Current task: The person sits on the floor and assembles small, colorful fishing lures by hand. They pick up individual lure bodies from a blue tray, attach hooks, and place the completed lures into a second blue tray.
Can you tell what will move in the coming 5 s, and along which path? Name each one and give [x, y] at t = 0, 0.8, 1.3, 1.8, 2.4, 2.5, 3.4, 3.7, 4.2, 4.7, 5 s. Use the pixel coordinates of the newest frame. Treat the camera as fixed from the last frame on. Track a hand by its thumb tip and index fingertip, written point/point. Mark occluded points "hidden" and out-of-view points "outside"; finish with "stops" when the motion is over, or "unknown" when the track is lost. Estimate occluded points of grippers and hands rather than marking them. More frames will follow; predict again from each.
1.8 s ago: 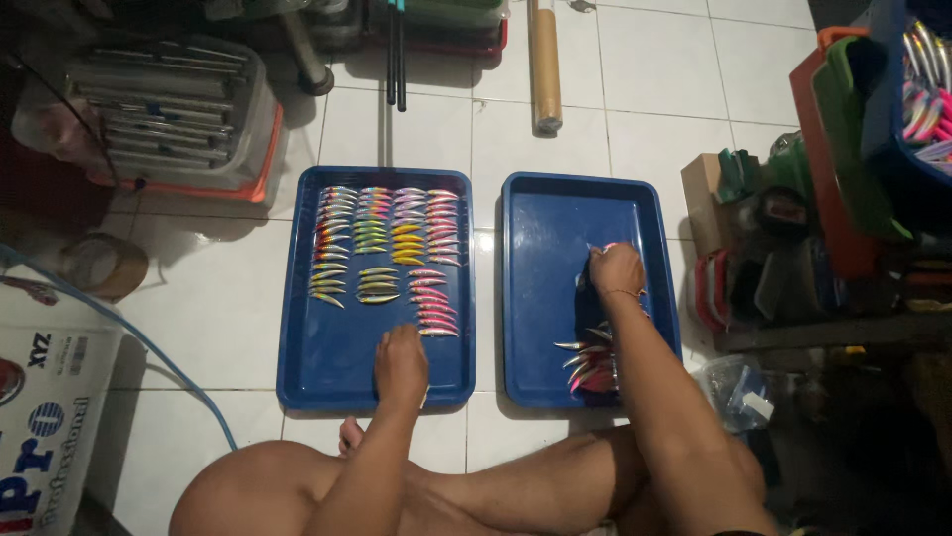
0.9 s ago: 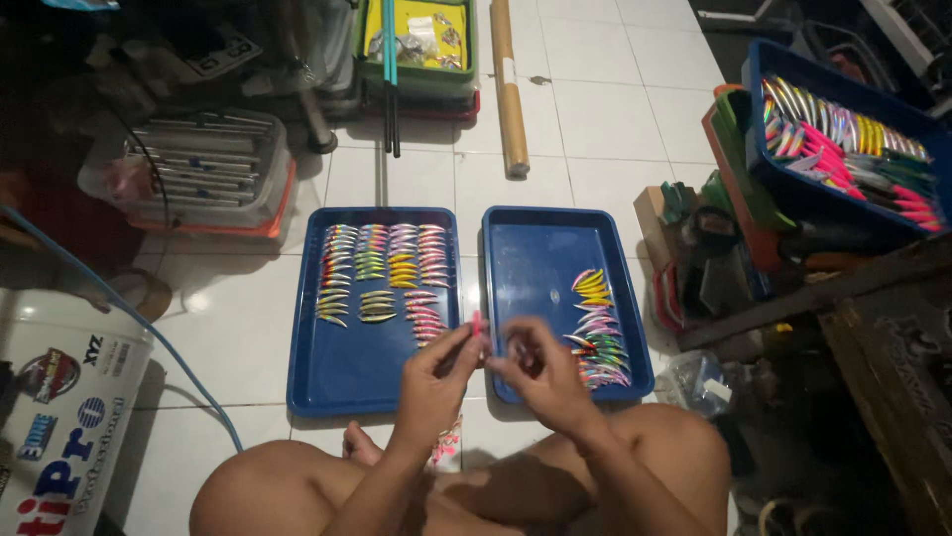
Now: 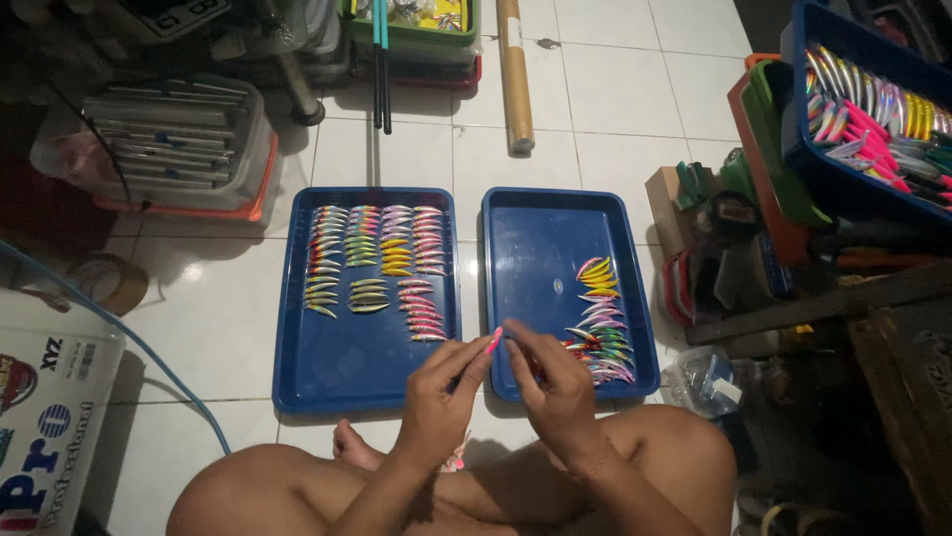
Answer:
pink and silver fishing lure: [492, 344] [473, 364] [483, 369] [483, 365] [488, 362] [490, 363] [473, 378] [468, 376] [478, 381] [481, 370] [495, 368]
small thin hand tool: hidden hidden [532, 366] [541, 349] [548, 338] [551, 336] [559, 343] [562, 345] [558, 351] [555, 358] [553, 362]
left hand: [487, 359]/[497, 336] [448, 378]/[475, 362] [459, 373]/[485, 368] [473, 370]/[483, 358] [488, 365]/[498, 360] [491, 370]/[500, 360] [493, 374]/[483, 377] [489, 373]/[477, 375] [495, 378]/[483, 380] [489, 369]/[474, 371] [493, 369]/[481, 371]
right hand: [510, 349]/[505, 325] [510, 365]/[490, 352] [504, 374]/[498, 377] [504, 351]/[504, 367] [516, 337]/[511, 346] [518, 336]/[512, 342] [507, 357]/[503, 367] [533, 336]/[525, 348] [505, 363]/[510, 376] [525, 346]/[519, 353] [518, 350]/[510, 363]

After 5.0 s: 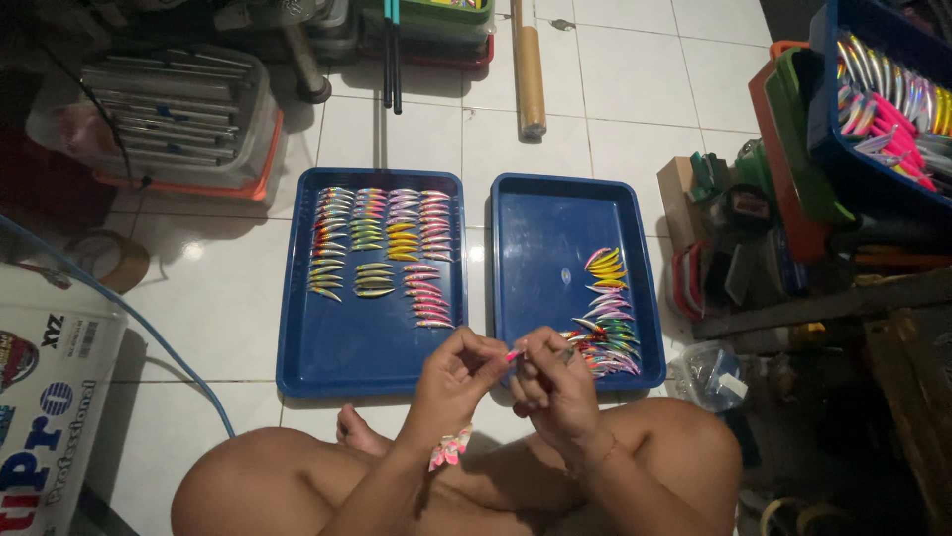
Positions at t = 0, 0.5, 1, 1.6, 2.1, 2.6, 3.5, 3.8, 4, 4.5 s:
pink and silver fishing lure: [506, 359] [497, 343] [485, 347] [488, 328] [504, 361] [508, 358] [502, 349] [509, 365] [514, 361] [511, 351]
small thin hand tool: [565, 354] [533, 425] [499, 474] [549, 400] [554, 406] [559, 404] [567, 409] [570, 411] [575, 407] [571, 388]
left hand: [504, 360]/[492, 361] [498, 348]/[506, 332] [478, 336]/[475, 321] [469, 328]/[464, 323] [476, 353]/[497, 353] [489, 354]/[508, 348] [484, 344]/[486, 336] [468, 351]/[460, 351] [453, 337]/[457, 366] [466, 331]/[470, 356]
right hand: [530, 341]/[521, 354] [511, 413]/[502, 396] [442, 479]/[458, 420] [519, 374]/[514, 379] [525, 368]/[514, 350] [532, 364]/[522, 349] [513, 356]/[503, 340] [524, 367]/[519, 353] [531, 363]/[527, 349] [527, 358]/[521, 341]

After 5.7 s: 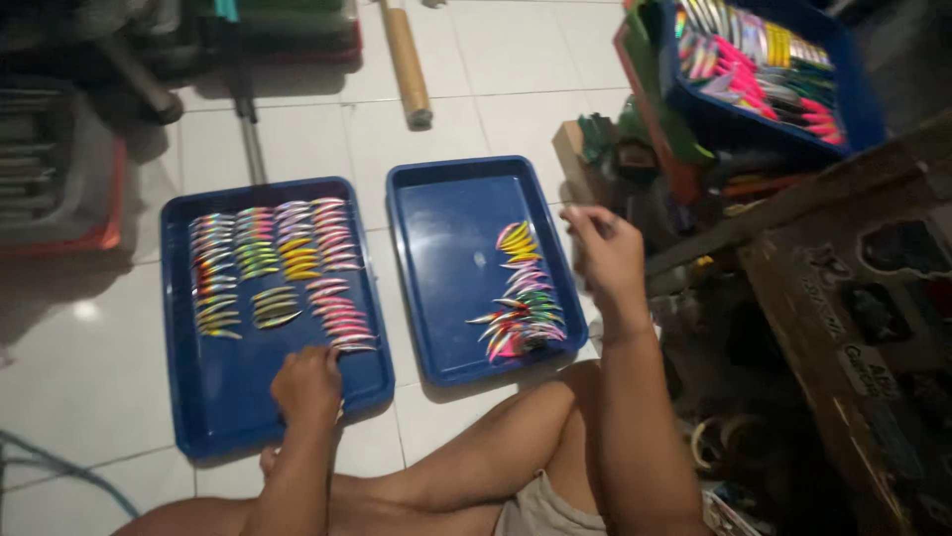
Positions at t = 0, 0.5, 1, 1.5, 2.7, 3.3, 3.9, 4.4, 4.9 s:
pink and silver fishing lure: [506, 232] [498, 219] [490, 207] [341, 330] [387, 344] [381, 360] [386, 367] [394, 349] [392, 348]
left hand: [335, 352]/[328, 357] [345, 355]/[336, 357] [360, 311]/[343, 297] [356, 333]/[370, 315] [393, 353]/[402, 330] [374, 362]/[392, 357] [372, 380]/[404, 361] [398, 357]/[394, 339] [384, 359]/[389, 341]
right hand: [564, 212]/[564, 213] [500, 230]/[515, 231] [489, 220]/[499, 231] [365, 371]/[363, 343] [427, 337]/[405, 321] [463, 305]/[445, 287] [414, 353]/[414, 365] [430, 326]/[427, 344] [431, 346]/[428, 336]

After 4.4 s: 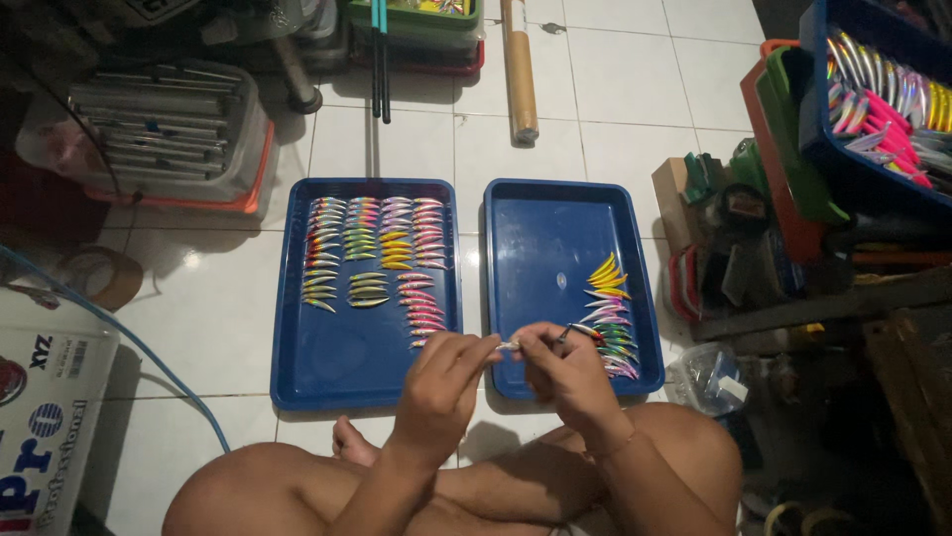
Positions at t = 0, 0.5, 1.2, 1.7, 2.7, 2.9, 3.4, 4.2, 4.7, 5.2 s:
pink and silver fishing lure: [495, 348] [494, 348] [494, 354] [499, 361] [488, 370] [489, 370] [477, 331] [477, 343] [483, 343] [495, 369]
small thin hand tool: [561, 339] [562, 342] [568, 341] [552, 347] [556, 351] [565, 346] [472, 489] [507, 463] [538, 399] [538, 420]
left hand: [495, 357]/[496, 339] [483, 356]/[491, 340] [501, 356]/[503, 344] [490, 349]/[504, 359] [478, 338]/[504, 370] [484, 345]/[505, 364] [476, 335]/[485, 318] [463, 330]/[451, 320] [467, 334]/[472, 331] [475, 363]/[488, 357]
right hand: [523, 334]/[517, 350] [519, 353]/[517, 344] [527, 347]/[524, 347] [514, 348]/[506, 358] [517, 346]/[511, 348] [521, 346]/[516, 349] [445, 477]/[444, 423] [470, 427]/[456, 414] [491, 382]/[505, 345] [504, 382]/[497, 363]

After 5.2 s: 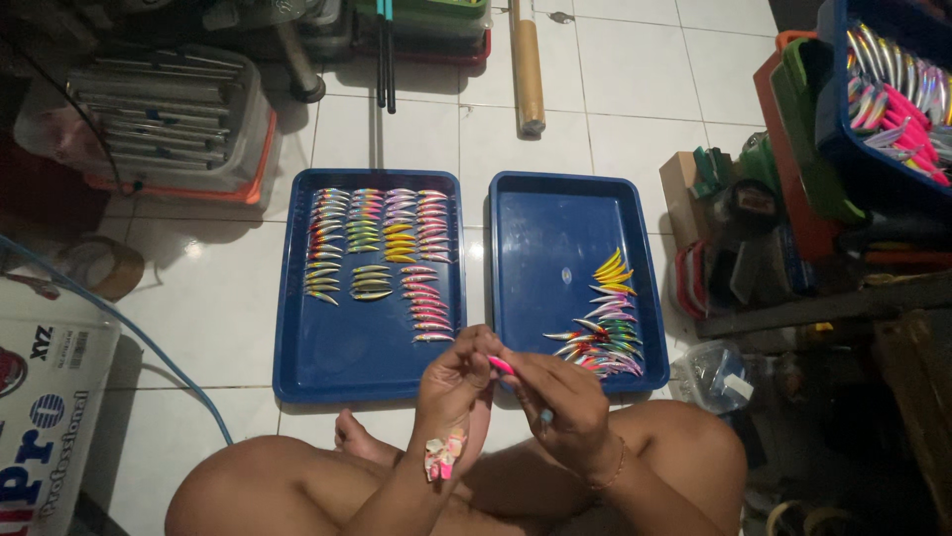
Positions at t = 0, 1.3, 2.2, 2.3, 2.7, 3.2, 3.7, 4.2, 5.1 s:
pink and silver fishing lure: [501, 365] [507, 360] [501, 373] [493, 383] [508, 359] [493, 368] [497, 350] [506, 380] [513, 375]
left hand: [482, 358]/[495, 352] [494, 351]/[491, 343] [479, 355]/[486, 365] [486, 359]/[484, 373] [478, 345]/[479, 331] [467, 339]/[474, 362] [501, 351]/[514, 343] [502, 359]/[508, 359] [518, 368]/[512, 362]
right hand: [511, 379]/[505, 359] [513, 376]/[510, 353] [519, 386]/[506, 362] [513, 390]/[499, 370] [529, 371]/[516, 349] [509, 385]/[499, 358] [512, 370]/[515, 350] [537, 361]/[528, 347] [529, 358]/[526, 339]

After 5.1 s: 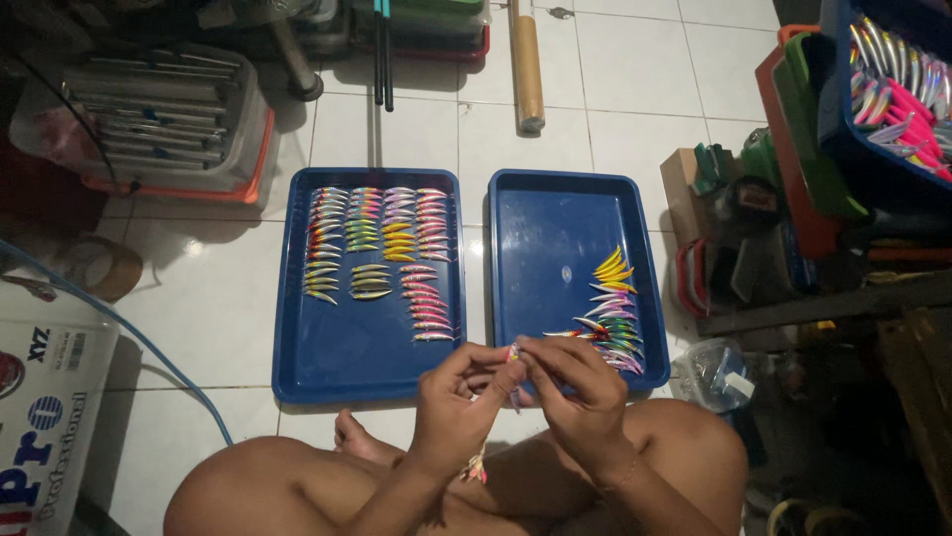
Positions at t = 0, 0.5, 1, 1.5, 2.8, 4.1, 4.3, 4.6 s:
pink and silver fishing lure: [513, 377] [514, 388] [508, 389] [517, 401] [454, 339] [436, 366] [433, 370] hidden
yellow and orange fishing lure: [607, 259] [607, 259] [607, 259] [607, 259] hidden [573, 277] [516, 314] [486, 321]
small thin hand tool: hidden [568, 355] [602, 351] [585, 351] [631, 244] [603, 267] [545, 297] [532, 315]
left hand: [518, 369]/[512, 364] [522, 366]/[520, 365] [511, 362]/[524, 369] [520, 380]/[524, 389] [409, 334]/[416, 331] [472, 330]/[449, 309] [482, 313]/[488, 306] [473, 320]/[476, 321]
right hand: [530, 360]/[526, 341] [527, 354]/[522, 341] [554, 341]/[548, 348] [549, 335]/[541, 355] [598, 232]/[587, 243] [570, 260]/[567, 256] [509, 314]/[514, 312] [497, 334]/[489, 308]

